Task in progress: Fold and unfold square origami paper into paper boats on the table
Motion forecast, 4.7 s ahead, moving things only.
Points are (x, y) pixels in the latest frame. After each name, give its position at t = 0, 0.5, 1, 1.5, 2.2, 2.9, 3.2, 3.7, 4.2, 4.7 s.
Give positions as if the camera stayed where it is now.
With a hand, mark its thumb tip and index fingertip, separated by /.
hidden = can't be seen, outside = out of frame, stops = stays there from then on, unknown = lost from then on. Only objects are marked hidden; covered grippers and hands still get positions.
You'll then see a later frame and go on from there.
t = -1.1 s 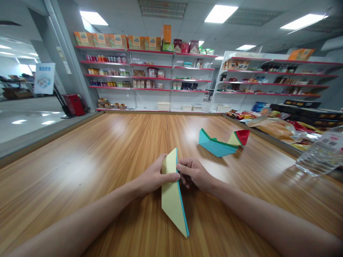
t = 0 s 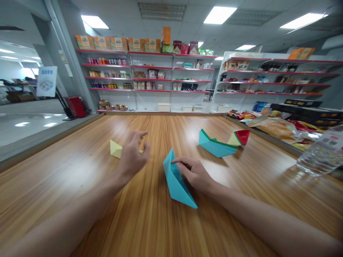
blue origami paper (boat / sheet): (176, 181) (171, 168) (174, 175) (168, 174) (171, 178) (169, 166) (173, 165) (173, 168) (176, 172) (180, 174)
left hand: (149, 145)/(146, 134) (165, 163)/(170, 157) (175, 170)/(177, 159) (164, 159)/(170, 160) (171, 161)/(173, 164) (161, 153)/(165, 157) (165, 155)/(166, 151) (163, 154)/(168, 162) (166, 157)/(164, 170) (171, 161)/(167, 174)
right hand: (177, 165)/(173, 167) (178, 168)/(177, 149) (174, 172)/(175, 149) (175, 175)/(169, 172) (177, 176)/(174, 176) (185, 167)/(183, 170) (179, 165)/(175, 160) (178, 168)/(177, 171) (180, 175)/(185, 179) (186, 172)/(185, 175)

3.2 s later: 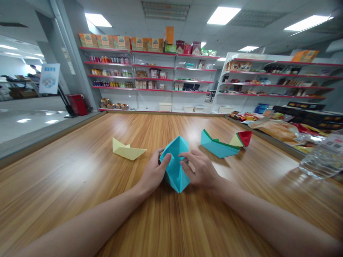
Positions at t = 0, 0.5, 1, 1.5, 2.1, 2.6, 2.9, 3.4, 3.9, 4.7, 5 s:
blue origami paper (boat / sheet): (176, 164) (177, 167) (179, 171) (183, 173) (185, 175) (179, 172) (177, 172) (174, 164) (176, 171) (177, 165) (182, 164)
left hand: (169, 154)/(169, 151) (167, 153)/(171, 161) (170, 155)/(168, 169) (175, 160)/(170, 173) (175, 160)/(178, 171) (174, 156)/(183, 160) (176, 160)/(182, 161) (176, 160)/(175, 157) (178, 163)/(177, 164) (161, 148)/(169, 153) (164, 150)/(171, 158)
right hand: (183, 165)/(179, 159) (181, 167)/(180, 170) (183, 174)/(188, 178) (190, 171)/(188, 174) (178, 169)/(174, 168) (179, 158)/(185, 165) (180, 161)/(190, 163) (181, 163)/(186, 167) (179, 160)/(182, 157) (187, 158)/(182, 151) (190, 156)/(187, 150)

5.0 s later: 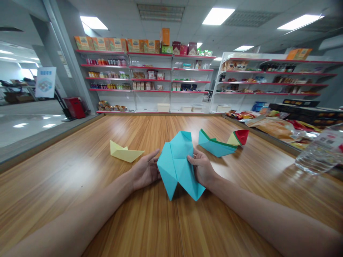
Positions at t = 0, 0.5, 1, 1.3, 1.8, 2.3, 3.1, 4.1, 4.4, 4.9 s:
blue origami paper (boat / sheet): (178, 165) (180, 163) (172, 160) (172, 160) (173, 159) (173, 162) (169, 167) (162, 172) (178, 157) (173, 152)
left hand: (161, 152)/(168, 159) (160, 155)/(168, 159) (153, 148)/(149, 153) (151, 147)/(148, 153) (154, 146)/(150, 151) (161, 155)/(161, 160) (165, 162)/(161, 156) (146, 145)/(143, 152) (145, 139)/(158, 145) (155, 147)/(156, 149)
right hand: (187, 156)/(184, 150) (186, 156)/(185, 149) (188, 153)/(187, 147) (188, 152)/(188, 147) (189, 151)/(188, 146) (185, 156)/(184, 153) (182, 160)/(182, 150) (181, 164)/(179, 153) (190, 155)/(192, 147) (192, 153)/(193, 145)

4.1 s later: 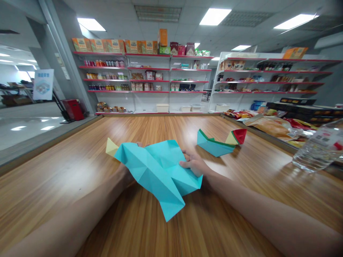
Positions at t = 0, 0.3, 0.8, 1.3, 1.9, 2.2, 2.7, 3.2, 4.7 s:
blue origami paper (boat / sheet): (160, 173) (176, 157) (171, 153) (174, 150) (178, 152) (178, 153) (165, 153) (161, 150) (169, 176)
left hand: (144, 146)/(141, 154) (142, 141)/(156, 146) (153, 148)/(154, 150) (160, 151)/(163, 148) (180, 175)/(183, 163) (175, 174)/(172, 180) (139, 146)/(139, 156) (146, 155)/(150, 142) (167, 197)/(170, 163)
right hand: (179, 164)/(177, 153) (188, 155)/(190, 147) (190, 154)/(192, 145) (190, 150)/(192, 146) (186, 153)/(188, 147) (188, 151)/(189, 144) (188, 156)/(189, 147) (183, 162)/(179, 153) (178, 168)/(175, 167)

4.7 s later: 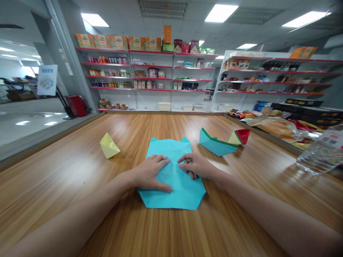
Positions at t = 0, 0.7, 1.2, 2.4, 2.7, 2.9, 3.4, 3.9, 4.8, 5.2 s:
blue origami paper (boat / sheet): (171, 173) (173, 187) (171, 196) (170, 194) (170, 186) (177, 175) (175, 176) (174, 174) (167, 174) (165, 173)
left hand: (170, 194)/(172, 161) (174, 185)/(173, 161) (174, 178)/(173, 163) (165, 165)/(157, 150) (162, 164)/(161, 150) (165, 171)/(159, 170) (176, 221)/(161, 165) (159, 212)/(160, 159) (118, 200)/(143, 154) (120, 200)/(143, 152)
right hand: (180, 166)/(178, 165) (174, 180)/(171, 160) (174, 173)/(170, 163) (172, 183)/(171, 161) (171, 177)/(173, 158) (175, 167)/(181, 153) (175, 167)/(184, 153) (176, 167)/(184, 153) (207, 191)/(187, 154) (203, 193)/(183, 156)

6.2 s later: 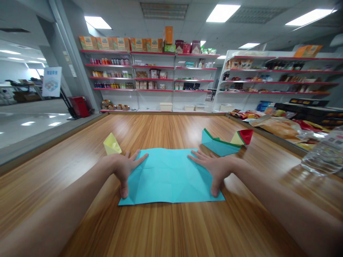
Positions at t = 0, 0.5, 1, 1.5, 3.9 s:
blue origami paper (boat / sheet): (170, 175) (170, 173) (175, 175) (175, 176) (166, 187)
left hand: (120, 198)/(146, 154) (130, 198)/(150, 152) (154, 192)/(163, 151) (167, 158)/(157, 135) (190, 176)/(191, 172)
right hand: (216, 194)/(190, 155) (208, 197)/(187, 155) (201, 198)/(182, 156) (197, 201)/(178, 158) (180, 178)/(180, 175)

